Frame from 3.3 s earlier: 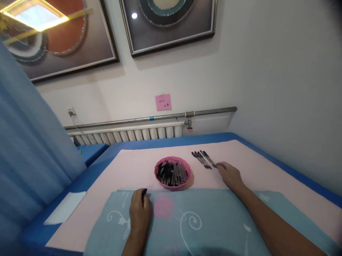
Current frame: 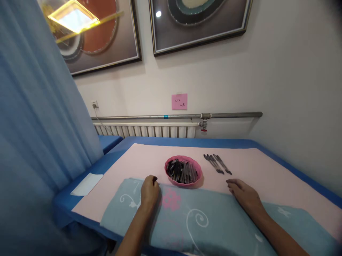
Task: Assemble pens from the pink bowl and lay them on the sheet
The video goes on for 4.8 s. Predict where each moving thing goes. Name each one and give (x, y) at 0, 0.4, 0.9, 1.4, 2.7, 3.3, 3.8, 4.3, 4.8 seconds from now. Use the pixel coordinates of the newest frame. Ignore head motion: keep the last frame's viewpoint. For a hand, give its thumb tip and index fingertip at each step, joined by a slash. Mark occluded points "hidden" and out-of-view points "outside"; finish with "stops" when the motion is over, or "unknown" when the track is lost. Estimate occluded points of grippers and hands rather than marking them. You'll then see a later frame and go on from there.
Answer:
left hand: (154, 181)/(157, 178) (162, 156)/(164, 154) (163, 154)/(164, 153) (163, 153)/(163, 154) (178, 170)/(178, 171) (173, 152)/(171, 155) (169, 149)/(166, 151) (170, 149)/(166, 151) (174, 151)/(174, 154)
right hand: (230, 182)/(225, 182) (226, 180)/(223, 181) (222, 179)/(222, 182) (198, 156)/(195, 158) (186, 168)/(186, 168) (187, 162)/(186, 164) (185, 165)/(183, 169) stops

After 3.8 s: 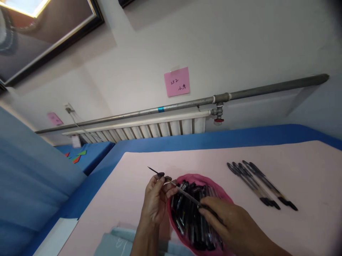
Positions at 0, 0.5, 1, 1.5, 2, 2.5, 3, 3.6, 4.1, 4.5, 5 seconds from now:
clear pen barrel: (193, 200) (192, 199) (194, 202) (196, 200) (209, 193) (216, 193) (214, 193) (200, 207) (201, 207) (200, 206) (202, 208)
thin black ink refill: (161, 176) (162, 176) (171, 178) (184, 184) (204, 182) (212, 183) (211, 184) hidden hidden hidden hidden
black pen grip with tip: hidden hidden hidden hidden hidden hidden hidden (177, 183) (179, 185) (183, 188) (190, 195)
left hand: (168, 176)/(163, 177) (169, 176)/(163, 178) (178, 182)/(177, 184) (172, 181)/(174, 179) (178, 195)/(180, 194) (193, 209)/(196, 208) (190, 210)/(195, 209) (178, 182)/(174, 181) (178, 183)/(175, 181) (184, 186)/(180, 185) (192, 194)/(188, 194)
right hand: (203, 207)/(199, 211) (201, 209)/(201, 216) (199, 209)/(199, 215) (200, 207)/(196, 207) (210, 200)/(205, 198) (218, 203)/(214, 202) (217, 202)/(213, 201) (210, 217)/(203, 216) stops

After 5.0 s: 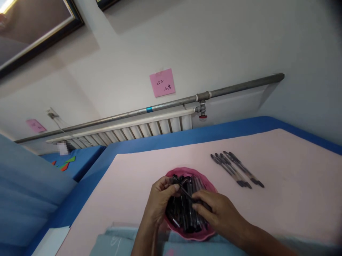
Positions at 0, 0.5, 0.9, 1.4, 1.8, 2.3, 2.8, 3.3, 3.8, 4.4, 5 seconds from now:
clear pen barrel: (188, 196) (195, 176) (197, 175) (195, 176) (204, 173) (208, 177) (208, 178) (208, 178) (205, 178) stops
black pen grip with tip: (178, 186) (188, 162) (190, 160) (188, 161) (210, 160) (220, 171) (220, 171) (220, 170) (217, 169) stops
left hand: (179, 184)/(176, 185) (175, 182)/(177, 182) (183, 195)/(187, 191) (183, 193)/(188, 188) (182, 186)/(182, 185) (190, 188)/(186, 186) (191, 191)/(186, 189) stops
right hand: (194, 203)/(191, 203) (198, 185)/(194, 185) (199, 182)/(197, 182) (198, 182)/(196, 182) (200, 180)/(200, 181) (200, 182)/(199, 179) (197, 183)/(198, 182) stops

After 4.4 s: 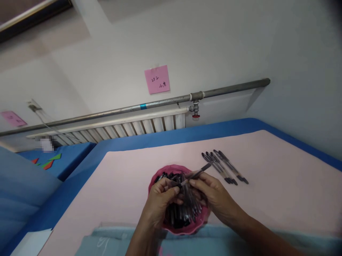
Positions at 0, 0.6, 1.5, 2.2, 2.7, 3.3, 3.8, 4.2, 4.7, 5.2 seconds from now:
clear pen barrel: (194, 176) (195, 175) (199, 172) (197, 175) (197, 174) (196, 174) (192, 176) (179, 189) (177, 192) (176, 193)
black pen grip with tip: (206, 167) (205, 167) (209, 165) (203, 162) (203, 161) (203, 161) (192, 164) (170, 182) (167, 185) (166, 185)
small black pen end plug: (179, 186) (180, 187) hidden (190, 190) (189, 190) (188, 190) hidden hidden hidden hidden
left hand: (181, 187)/(176, 187) (182, 188)/(177, 187) (168, 179)/(168, 182) (172, 192)/(178, 185) (174, 190)/(177, 192) (175, 192)/(178, 192) (170, 182)/(167, 182) (157, 175)/(157, 171) (157, 179)/(160, 176) (159, 180)/(159, 176)
right hand: (189, 179)/(188, 179) (189, 179)/(189, 180) (191, 173)/(193, 179) (192, 174)/(197, 183) (192, 174)/(198, 183) (191, 175)/(197, 183) (189, 181)/(189, 186) (182, 193)/(173, 185) (181, 196)/(172, 189) (180, 199)/(173, 192)

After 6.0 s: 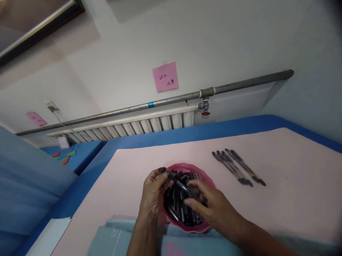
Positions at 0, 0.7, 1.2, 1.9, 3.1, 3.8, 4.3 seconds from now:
clear pen barrel: (185, 188) (183, 186) (183, 185) (182, 187) (188, 174) (181, 183) (182, 184)
black pen grip with tip: (173, 177) (168, 175) (168, 175) (169, 176) (178, 163) (170, 175) (173, 177)
black pen cap: hidden hidden hidden hidden hidden (155, 168) (167, 172)
left hand: (169, 172)/(165, 170) (165, 170)/(160, 170) (163, 170)/(158, 170) (166, 171)/(161, 169) (174, 180)/(179, 178) (155, 167)/(153, 169) (169, 171)/(166, 172)
right hand: (188, 196)/(186, 192) (191, 194)/(187, 189) (192, 190)/(188, 192) (191, 194)/(186, 190) (194, 181)/(191, 183) (190, 190)/(186, 192) (190, 192)/(187, 195)

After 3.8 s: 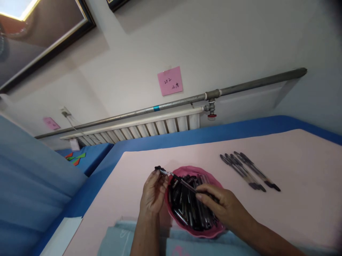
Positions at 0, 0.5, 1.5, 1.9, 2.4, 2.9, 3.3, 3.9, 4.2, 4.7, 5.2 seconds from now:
clear pen barrel: (188, 186) (189, 187) (231, 173) stops
black pen cap: (162, 171) (174, 175) (217, 161) stops
clear pen barrel: hidden hidden hidden hidden (203, 187) (200, 186) (194, 195) stops
thin black ink refill: hidden hidden hidden hidden hidden (179, 185) (166, 173) stops
left hand: (162, 170)/(160, 171) (176, 174)/(173, 174) (181, 185)/(184, 185) (181, 190)/(183, 188) (179, 187)/(182, 189) (181, 181)/(177, 177) (168, 172)/(165, 172) stops
right hand: (198, 193)/(194, 196) (198, 195)/(195, 198) (213, 186)/(210, 191) (209, 194)/(206, 195) (208, 195)/(202, 191) (206, 192)/(200, 194) (201, 200)/(193, 198) (201, 201)/(193, 200) stops

